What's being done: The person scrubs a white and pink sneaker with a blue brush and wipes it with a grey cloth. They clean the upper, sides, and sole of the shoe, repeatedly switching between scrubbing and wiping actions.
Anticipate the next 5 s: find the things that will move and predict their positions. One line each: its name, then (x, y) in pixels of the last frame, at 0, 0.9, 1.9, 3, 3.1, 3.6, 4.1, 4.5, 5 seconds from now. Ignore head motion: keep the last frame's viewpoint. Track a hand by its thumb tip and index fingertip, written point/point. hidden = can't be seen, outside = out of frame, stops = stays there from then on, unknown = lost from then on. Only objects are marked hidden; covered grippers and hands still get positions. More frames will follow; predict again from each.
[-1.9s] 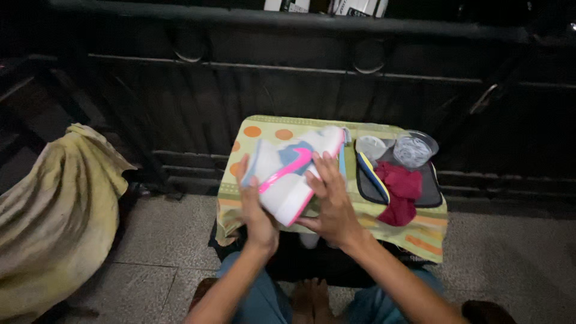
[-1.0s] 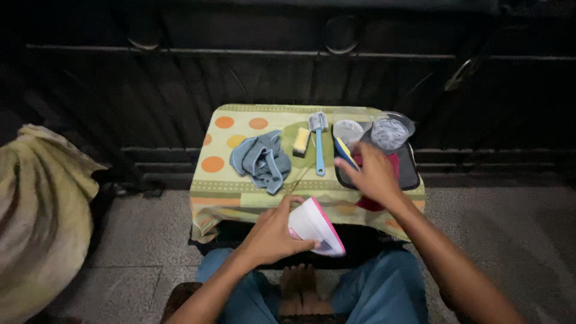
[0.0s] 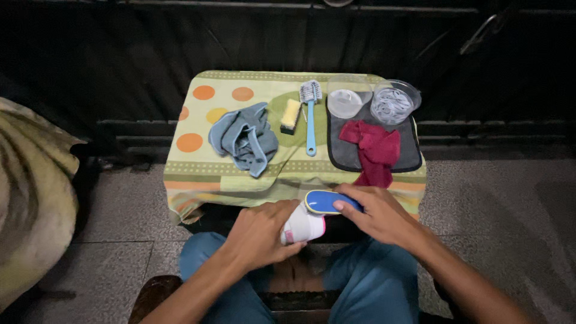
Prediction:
blue and yellow brush: (335, 203) (341, 217) (338, 228) (345, 209) (338, 232) (332, 235) (328, 240) (341, 208) (342, 209)
left hand: (301, 246)/(300, 203) (299, 257)/(309, 214) (293, 260)/(302, 227) (298, 249)/(297, 217) (298, 250)/(297, 216) (296, 244)/(293, 210) (292, 242)/(286, 206) (294, 241)/(282, 202) (297, 239)/(280, 203)
right hand: (336, 204)/(332, 200) (333, 218)/(351, 214) (326, 235)/(349, 232) (332, 216)/(355, 210) (325, 244)/(344, 232) (319, 250)/(340, 231) (316, 258)/(336, 234) (327, 222)/(346, 209) (327, 222)/(347, 208)

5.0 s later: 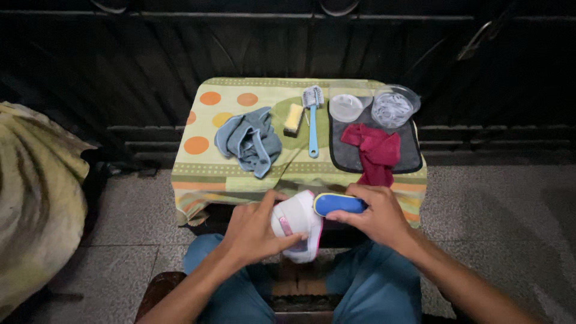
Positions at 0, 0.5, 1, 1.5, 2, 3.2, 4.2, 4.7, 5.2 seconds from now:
white and pink sneaker: (298, 225) (297, 222) (299, 222) (299, 223) (301, 227) (316, 247) (295, 222) (289, 230) (275, 230)
blue and yellow brush: (343, 205) (339, 206) (339, 205) (332, 213) (328, 220) (349, 233) (346, 178) (291, 171) (291, 171)
grey-blue cloth: (248, 140) (248, 140) (248, 140) (248, 140) (248, 140) (248, 140) (248, 140) (248, 140) (265, 125)
left hand: (300, 236)/(283, 201) (299, 238)/(286, 200) (302, 241)/(293, 205) (300, 244)/(288, 208) (301, 249)/(293, 212) (305, 271)/(309, 237) (294, 239)/(277, 204) (292, 242)/(276, 205) (282, 233)/(262, 196)
right hand: (329, 219)/(349, 206) (331, 216)/(348, 204) (334, 218)/(352, 208) (330, 230)/(358, 211) (330, 233)/(353, 218) (340, 230)/(361, 227) (346, 183)/(352, 180) (281, 139)/(291, 122) (291, 94)/(281, 84)

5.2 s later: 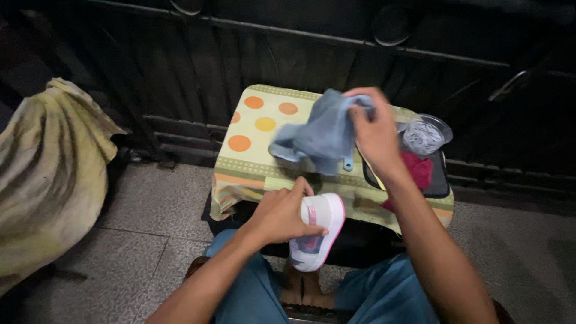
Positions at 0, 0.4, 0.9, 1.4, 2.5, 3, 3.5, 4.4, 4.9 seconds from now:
white and pink sneaker: (317, 229) (322, 254) (324, 229) (336, 241) (334, 234) (331, 231) (343, 221) (335, 226) (329, 216)
grey-blue cloth: (322, 131) (331, 228) (364, 232) (365, 238) (362, 215) (350, 205) (389, 197) (363, 210) (376, 184)
left hand: (324, 232)/(307, 197) (324, 237)/(313, 197) (336, 246)/(326, 210) (349, 259)/(334, 220) (346, 247)/(329, 204) (339, 244)/(322, 198) (350, 244)/(333, 201) (351, 237)/(324, 186) (336, 205)/(322, 178)
right hand: (350, 108)/(344, 97) (346, 235)/(339, 191) (386, 192)/(369, 171) (353, 210)/(354, 217) (360, 209)/(365, 215) (344, 207)/(359, 198) (368, 189)/(386, 170) (348, 193)/(349, 186) (380, 152)/(375, 160)

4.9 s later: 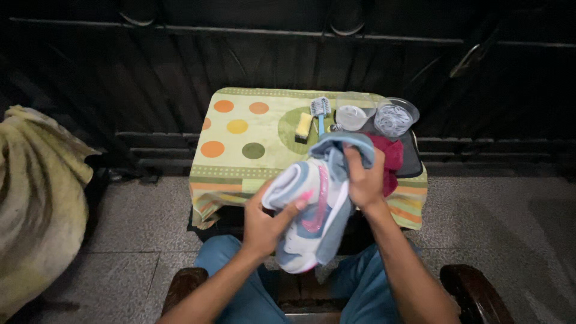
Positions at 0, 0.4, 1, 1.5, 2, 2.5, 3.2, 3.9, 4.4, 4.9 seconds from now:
white and pink sneaker: (304, 212) (227, 181) (260, 168) (340, 201) (315, 212) (329, 218) (313, 214) (319, 223) (323, 234) (331, 240)
blue and yellow brush: (335, 130) (335, 130) (335, 130) (335, 130) (346, 146) (373, 106) (364, 100) (376, 136) (395, 141) (357, 212)
grey-blue cloth: (340, 176) (278, 107) (255, 147) stops
left hand: (308, 202)/(293, 176) (183, 149)/(212, 147) (216, 163)/(229, 158) (339, 225)/(327, 167) (323, 208)/(314, 178) (344, 230)/(330, 187) (323, 216)/(313, 178) (324, 227)/(324, 185) (333, 230)/(330, 195) (346, 242)/(341, 207)
right hand: (345, 143)/(341, 152) (289, 66)/(299, 62) (275, 206)/(305, 152) (326, 193)/(331, 148) (338, 163)/(356, 153) (378, 122)/(381, 103) (365, 107)/(374, 103) (376, 146)/(378, 127) (394, 155)/(402, 140) (353, 207)/(362, 213)

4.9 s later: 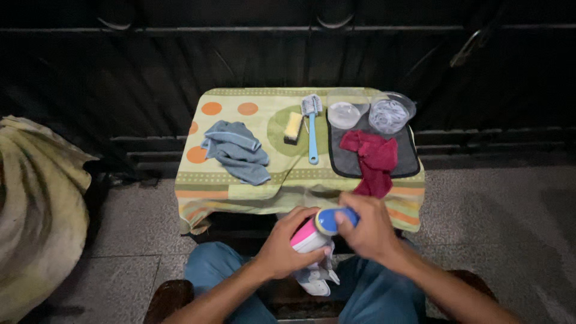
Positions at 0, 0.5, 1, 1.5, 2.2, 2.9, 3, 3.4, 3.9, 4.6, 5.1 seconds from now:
white and pink sneaker: (313, 248) (312, 254) (306, 258) (306, 253) (308, 251) (316, 265) stops
blue and yellow brush: (338, 220) (332, 226) (329, 219) (337, 202) (334, 225) (340, 207) (337, 207) (338, 201) (338, 207) (334, 201) (335, 203)
left hand: (329, 250)/(324, 213) (328, 245)/(321, 212) (322, 242)/(316, 211) (322, 239)/(312, 206) (321, 249)/(320, 212) (327, 251)/(317, 224) (321, 247)/(312, 222) (322, 246)/(308, 223) (328, 252)/(313, 228) stops
right hand: (335, 214)/(347, 218) (322, 226)/(344, 223) (315, 222)/(340, 217) (327, 203)/(347, 205) (324, 225)/(344, 224) (350, 196)/(332, 210) (344, 196)/(341, 216) (341, 189)/(348, 210) (344, 195)/(349, 215) (341, 189)/(342, 208) (339, 191)/(338, 210)

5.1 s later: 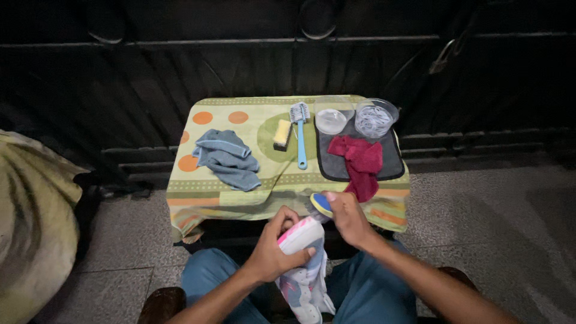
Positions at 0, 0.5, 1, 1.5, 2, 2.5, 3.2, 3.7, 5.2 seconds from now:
white and pink sneaker: (303, 265) (305, 267) (303, 263) (301, 263) (298, 268) (290, 267) (294, 273) (283, 256) (281, 253)
blue and yellow brush: (323, 204) (323, 207) (324, 201) (321, 205) (325, 205) (329, 223) (326, 213) (329, 146) (318, 156)
grey-blue cloth: (227, 158) (227, 158) (227, 158) (227, 158) (227, 158) (227, 158) (227, 158) (227, 158) (284, 184)
left hand: (314, 251)/(300, 229) (317, 251)/(301, 229) (312, 245)/(296, 225) (307, 244)/(293, 222) (294, 237)/(317, 229) (282, 231)/(318, 239) (292, 240)/(325, 253) (272, 216)/(278, 202) (272, 215)/(274, 207)
right hand: (327, 193)/(328, 212) (328, 196)/(333, 214) (329, 189)/(337, 208) (324, 195)/(338, 210) (332, 197)/(340, 211) (335, 220)/(340, 221) (335, 207)/(334, 219) (332, 156)/(342, 150) (277, 178)/(285, 172)

